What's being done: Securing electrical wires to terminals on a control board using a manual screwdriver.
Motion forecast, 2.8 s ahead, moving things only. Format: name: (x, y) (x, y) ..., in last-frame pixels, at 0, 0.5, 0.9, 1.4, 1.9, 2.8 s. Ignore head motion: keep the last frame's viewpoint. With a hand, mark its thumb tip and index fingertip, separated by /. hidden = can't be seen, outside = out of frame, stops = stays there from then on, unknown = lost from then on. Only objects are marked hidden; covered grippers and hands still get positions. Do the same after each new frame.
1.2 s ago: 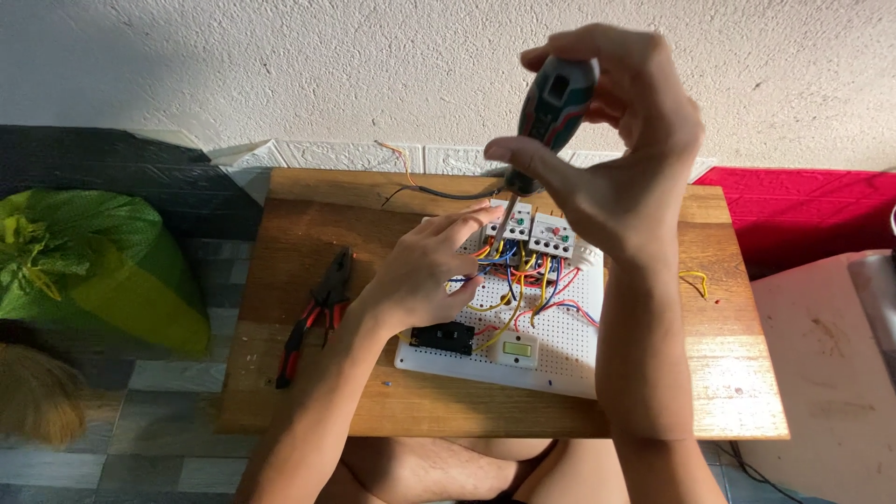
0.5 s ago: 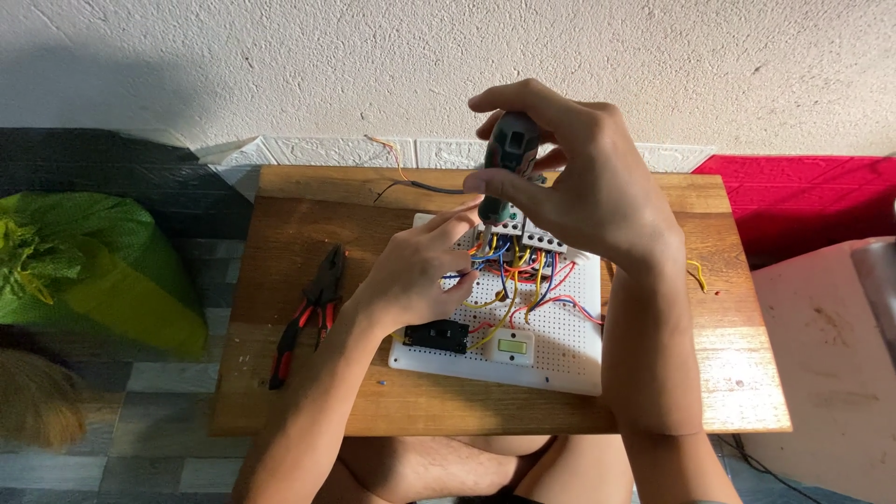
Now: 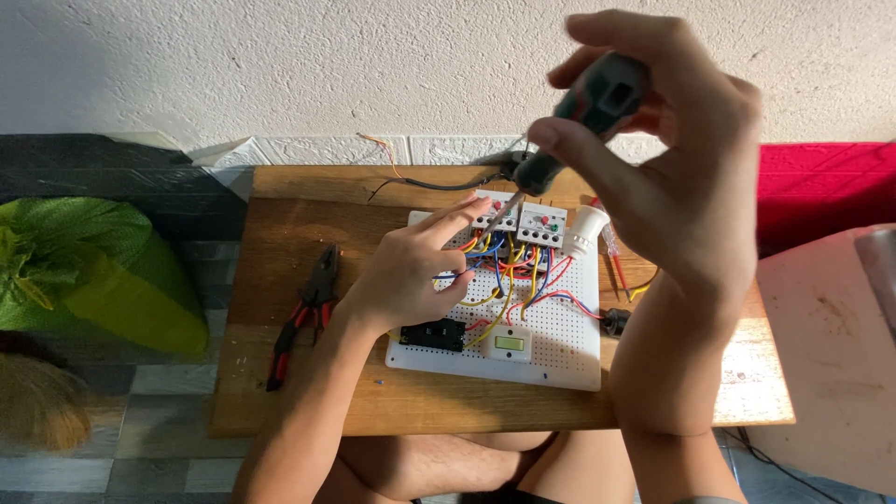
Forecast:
green and gray screwdriver: (571, 137) (530, 136) (522, 144) (522, 133) (510, 143) (511, 149)
right hand: (529, 122)/(577, 39) (499, 125)/(513, 45) (538, 136)/(539, 70) (461, 96)/(528, 56) (513, 146)/(513, 56) (510, 159)/(515, 67)

